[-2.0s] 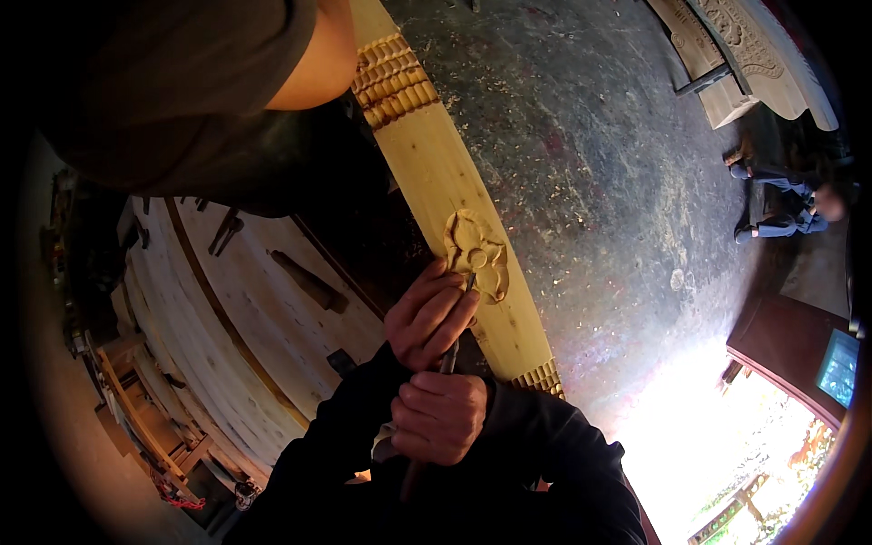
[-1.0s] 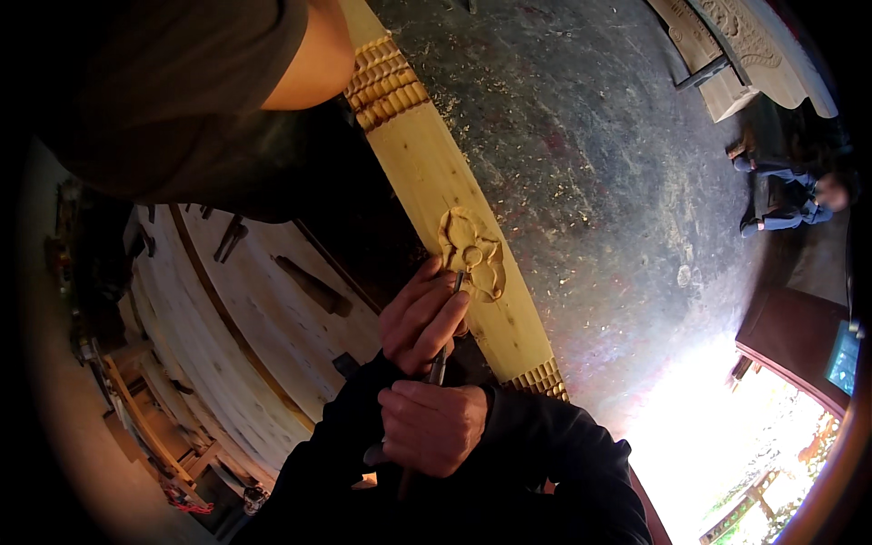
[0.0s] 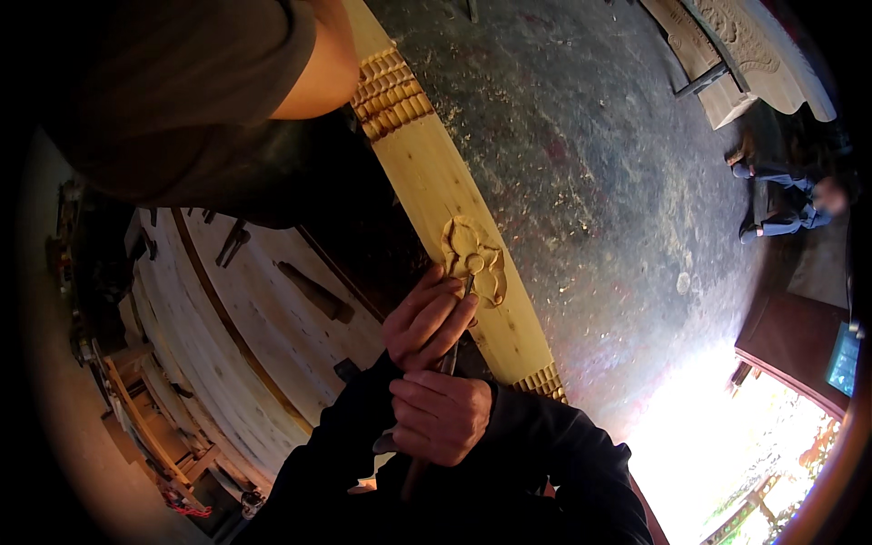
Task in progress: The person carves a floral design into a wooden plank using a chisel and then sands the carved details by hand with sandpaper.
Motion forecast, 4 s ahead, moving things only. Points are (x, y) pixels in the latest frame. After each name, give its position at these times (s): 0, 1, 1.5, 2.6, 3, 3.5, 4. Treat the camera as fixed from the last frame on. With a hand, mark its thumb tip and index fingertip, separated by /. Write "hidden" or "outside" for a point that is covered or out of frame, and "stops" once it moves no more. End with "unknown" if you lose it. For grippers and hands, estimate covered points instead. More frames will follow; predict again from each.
wood-handled carving chisel: (440, 388) (318, 244) (322, 226) (327, 221) stops
left hand: (471, 308)/(472, 295) (412, 255)/(407, 237) unknown
right hand: (395, 426)/(413, 419) (279, 256)/(244, 200) (285, 235)/(256, 173) (274, 222)/(262, 161) (285, 242)/(269, 159) (269, 222)/(262, 156) (282, 233)/(267, 170)

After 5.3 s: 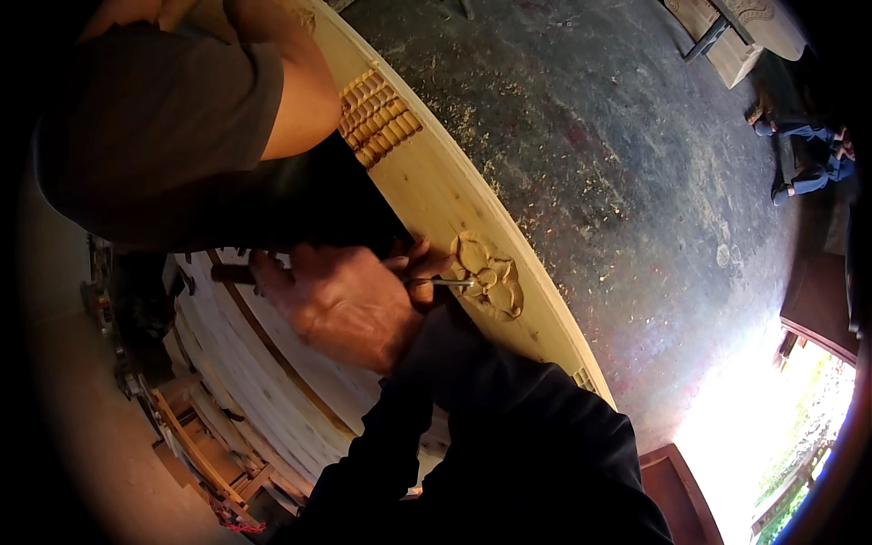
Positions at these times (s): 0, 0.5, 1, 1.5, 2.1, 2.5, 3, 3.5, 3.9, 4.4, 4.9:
wood-handled carving chisel: (341, 278) (345, 261) (343, 259) (344, 254) (351, 249) (344, 329) (673, 351) (659, 316) (642, 296) (634, 291) (632, 290)
right hand: (298, 287)/(266, 245) (301, 279)/(274, 230) (305, 279)/(278, 226) (288, 263)/(274, 218) (306, 253)/(287, 214) (273, 348)/(270, 319) (611, 335)/(600, 332) (746, 292)/(701, 317) (738, 264)/(696, 311) (721, 250)/(682, 301) (719, 248)/(681, 299)

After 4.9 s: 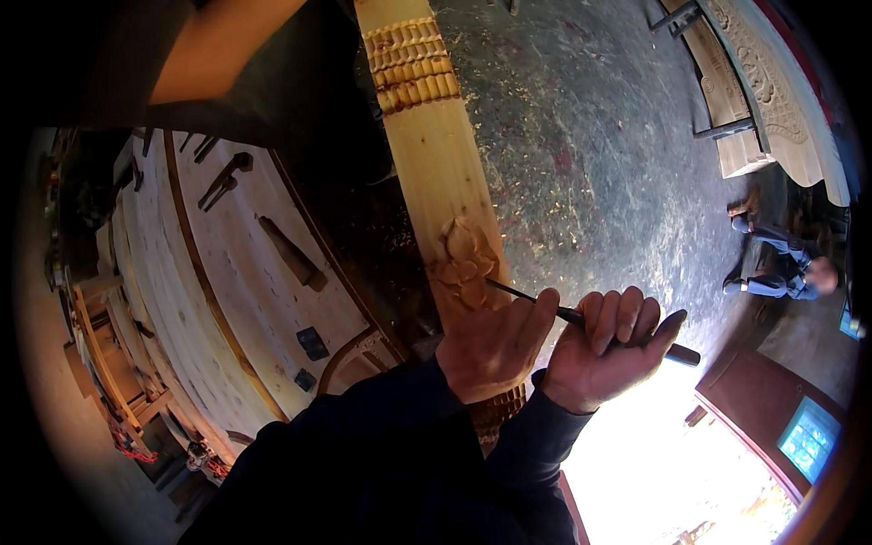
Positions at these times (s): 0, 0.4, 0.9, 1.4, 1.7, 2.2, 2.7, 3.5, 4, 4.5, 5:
wood-handled carving chisel: (593, 323) (591, 326) (587, 328) (582, 326) (580, 325) (571, 330) (579, 340) (580, 337) (579, 334) stops
left hand: (533, 325)/(549, 287) (519, 326)/(547, 287) (531, 324)/(545, 291) (534, 330)/(554, 297) (536, 328)/(554, 297) (533, 337)/(553, 304) (539, 333)/(553, 306) (538, 332)/(553, 305) stops
right hand: (681, 312)/(636, 346) (679, 319)/(632, 352) (674, 320)/(627, 352) (668, 320)/(625, 347) (665, 319)/(622, 346) (660, 325)/(619, 356) (663, 335)/(619, 368) (662, 331)/(619, 364) (659, 330)/(618, 361) (657, 324)/(616, 356) (652, 320)/(615, 354)

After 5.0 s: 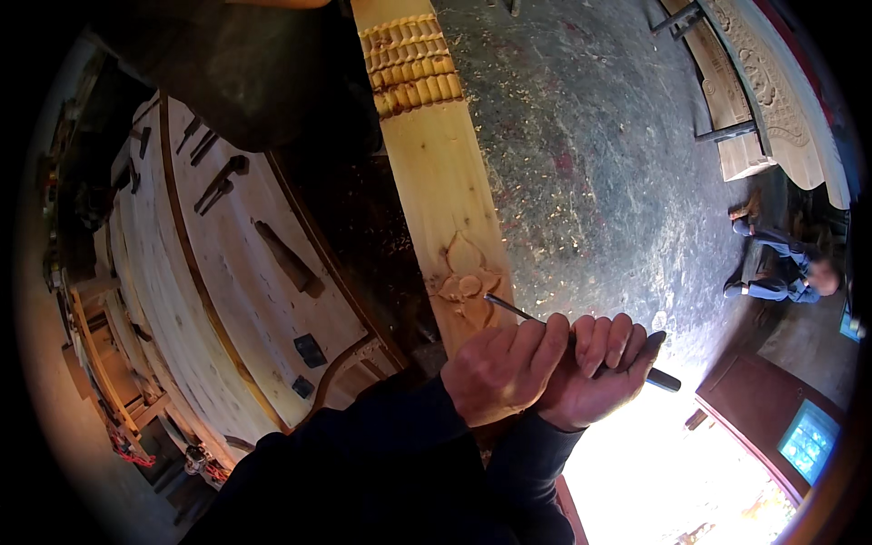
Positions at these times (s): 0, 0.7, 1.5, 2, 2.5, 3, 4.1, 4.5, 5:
wood-handled carving chisel: (583, 343) (581, 344) (650, 244) (573, 166) (553, 165) (552, 169) stops
left hand: (537, 350)/(554, 316) (536, 351)/(554, 314) (511, 300)/(543, 262) (524, 225)/(521, 200) (523, 223)/(508, 200) (520, 221)/(511, 202) stops
right hand: (660, 333)/(622, 369) (661, 337)/(620, 370) (740, 211)/(693, 187) (654, 91)/(604, 80) (618, 73)/(581, 81) (618, 77)/(581, 86) (620, 73)/(584, 85) (619, 77)/(585, 90) (622, 83)/(584, 96)

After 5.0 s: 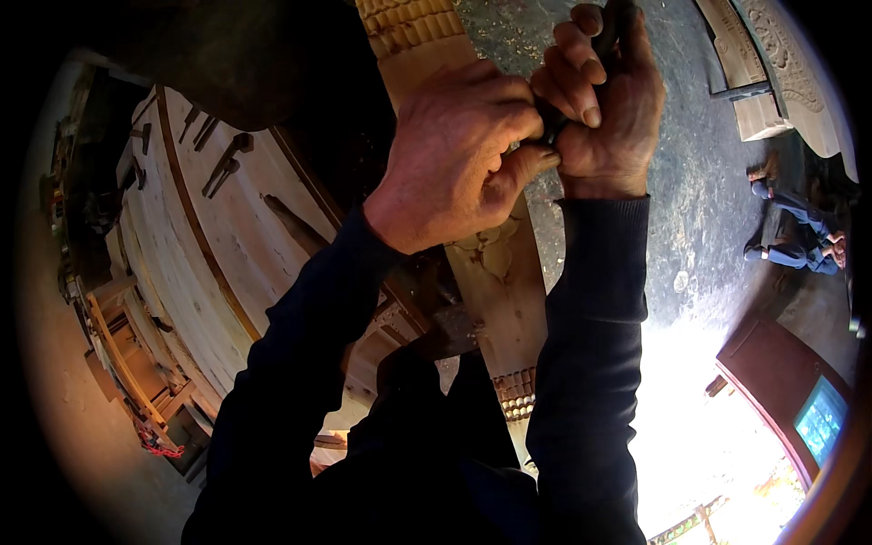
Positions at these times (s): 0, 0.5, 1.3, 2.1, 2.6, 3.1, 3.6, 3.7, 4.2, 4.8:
wood-handled carving chisel: (564, 109) (568, 112) (583, 106) (576, 108) (573, 109) (570, 105) (576, 98) (574, 99) (652, 148) (662, 318)
left hand: (538, 156)/(523, 139) (535, 160)/(523, 141) (544, 166)/(529, 144) (543, 165)/(526, 144) (534, 159)/(523, 146) (527, 157)/(516, 149) (542, 147)/(532, 136) (542, 150)/(530, 136) (524, 122)/(518, 127) (492, 413)/(506, 369)
right hand: (635, 17)/(596, 26) (634, 24)/(596, 32) (643, 26)/(608, 29) (647, 19)/(602, 26) (640, 16)/(594, 22) (626, 30)/(592, 33) (637, 23)/(596, 26) (635, 23)/(592, 26) (694, 72)/(676, 93) (697, 283)/(684, 291)

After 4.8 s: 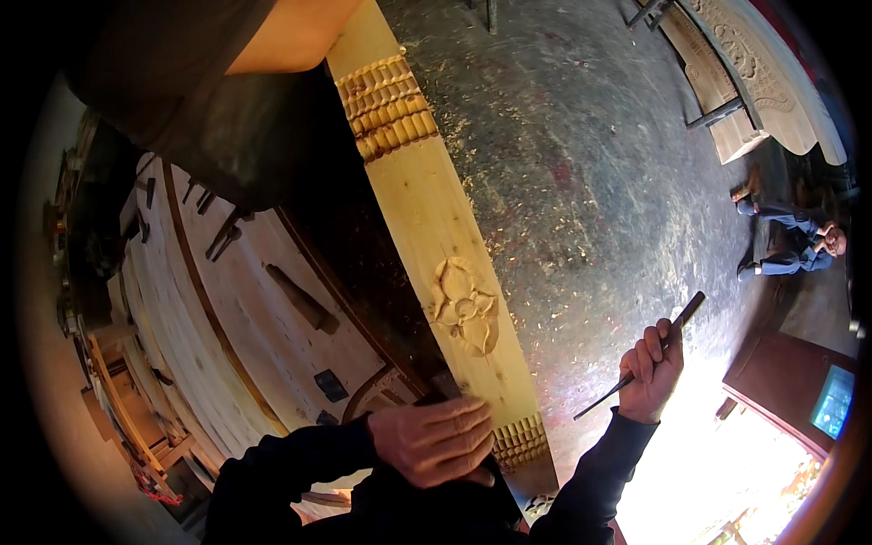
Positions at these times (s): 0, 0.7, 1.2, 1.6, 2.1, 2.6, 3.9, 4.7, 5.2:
wood-handled carving chisel: (646, 361) (613, 439) (387, 395) (301, 370) (298, 363) (298, 355) (422, 436) (435, 433) (440, 430)
left hand: (484, 462)/(493, 422) (500, 458)/(511, 436) (374, 407)/(372, 397) (311, 388)/(308, 391) (305, 373)/(303, 378) (304, 368)/(302, 371) (469, 376)/(460, 353) (466, 370)/(460, 354) (462, 369)/(461, 356)
right hand: (678, 322)/(665, 333) (664, 434)/(609, 431) (486, 392)/(502, 338) (519, 332)/(515, 293) (517, 341)/(503, 305) (523, 344)/(507, 309) (367, 480)/(395, 473) (398, 473)/(418, 470) (407, 475)/(426, 469)

